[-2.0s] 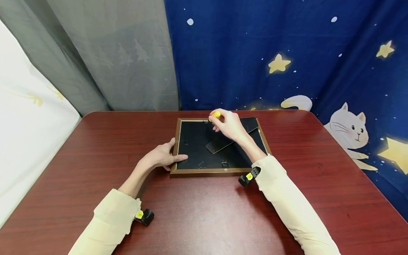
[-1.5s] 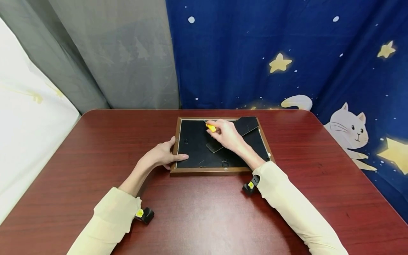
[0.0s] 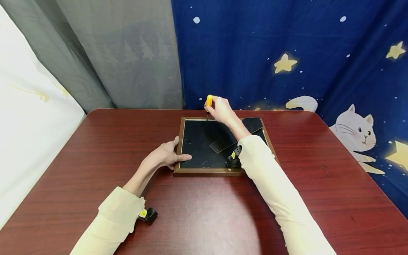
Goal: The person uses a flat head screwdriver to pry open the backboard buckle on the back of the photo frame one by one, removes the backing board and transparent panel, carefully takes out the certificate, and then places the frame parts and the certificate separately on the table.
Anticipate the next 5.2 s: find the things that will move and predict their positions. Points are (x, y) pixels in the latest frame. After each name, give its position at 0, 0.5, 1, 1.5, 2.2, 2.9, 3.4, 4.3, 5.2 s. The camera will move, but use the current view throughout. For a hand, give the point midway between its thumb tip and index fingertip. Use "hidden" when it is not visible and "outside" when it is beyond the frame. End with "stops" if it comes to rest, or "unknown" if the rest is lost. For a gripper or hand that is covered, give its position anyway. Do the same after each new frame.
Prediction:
yellow-handled flat head screwdriver: (208, 107) (208, 103) (202, 107) (204, 115) (234, 118) (260, 140) (263, 150) (264, 142) (264, 138)
right hand: (202, 106) (201, 103) (196, 108) (197, 116) (229, 114) (258, 134) (261, 146) (264, 136) (262, 132)

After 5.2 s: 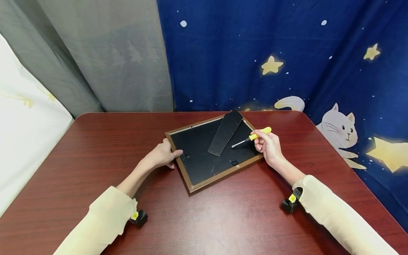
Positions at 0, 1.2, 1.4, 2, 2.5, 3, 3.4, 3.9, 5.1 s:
yellow-handled flat head screwdriver: (252, 137) (242, 143) (243, 139) (242, 150) (243, 145) (242, 147) (241, 161) (246, 148) (248, 154)
left hand: (170, 146) (166, 151) (166, 162) (176, 153) (177, 163) (177, 156) (182, 149) (179, 155) (174, 149)
right hand: (251, 132) (240, 137) (242, 133) (242, 145) (242, 139) (242, 141) (239, 156) (244, 142) (246, 148)

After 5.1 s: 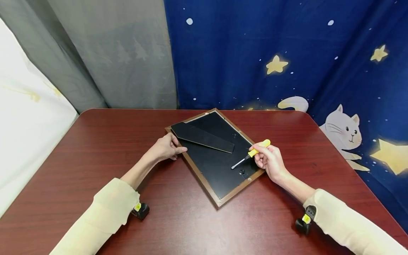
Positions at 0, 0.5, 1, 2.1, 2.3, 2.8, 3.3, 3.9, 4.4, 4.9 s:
wooden photo frame with black backing: (217, 152) (218, 150) (218, 152) (219, 150) (219, 150) (221, 146) stops
yellow-handled flat head screwdriver: (252, 154) (254, 150) (255, 159) (262, 152) (260, 159) (260, 142) (257, 139) (237, 140) (217, 145) (211, 144)
left hand: (178, 148) (168, 137) (167, 134) (167, 147) (169, 147) (171, 158) stops
right hand: (250, 148) (254, 144) (256, 152) (262, 146) (260, 153) (259, 138) (256, 134) (234, 133) (215, 138) (208, 138)

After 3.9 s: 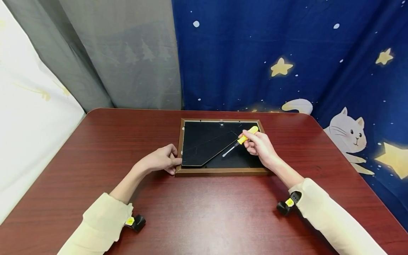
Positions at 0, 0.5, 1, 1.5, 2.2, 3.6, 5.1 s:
yellow-handled flat head screwdriver: (241, 141) (222, 145) (215, 145) (212, 143) (210, 145) (211, 146) (199, 136)
right hand: (238, 134) (219, 139) (212, 138) (208, 138) (204, 142) (205, 142) (194, 131)

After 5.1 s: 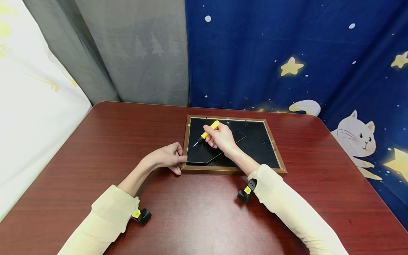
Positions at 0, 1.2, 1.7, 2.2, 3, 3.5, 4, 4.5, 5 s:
yellow-handled flat head screwdriver: (206, 135) (205, 137) (186, 137) (191, 133) (216, 120) (209, 118) (202, 112) (188, 108) (187, 110)
left hand: (180, 158) (181, 158) (182, 159) (181, 159) (182, 150) stops
right hand: (201, 129) (200, 133) (178, 134) (183, 129) (213, 116) (206, 112) (196, 109) (182, 107) (181, 110)

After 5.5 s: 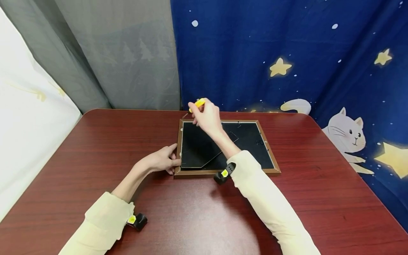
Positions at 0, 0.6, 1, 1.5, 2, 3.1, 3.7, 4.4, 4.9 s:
yellow-handled flat head screwdriver: (194, 108) (223, 109) (251, 117) (282, 137) (290, 163) (295, 186) (290, 184) (290, 184) hidden
left hand: (176, 154) (176, 154) (175, 153) (175, 153) (176, 153) (174, 152) (173, 153) (170, 154) (168, 157)
right hand: (188, 105) (220, 101) (251, 101) (279, 120) (283, 147) (282, 169) (275, 148) (233, 142) (221, 141)

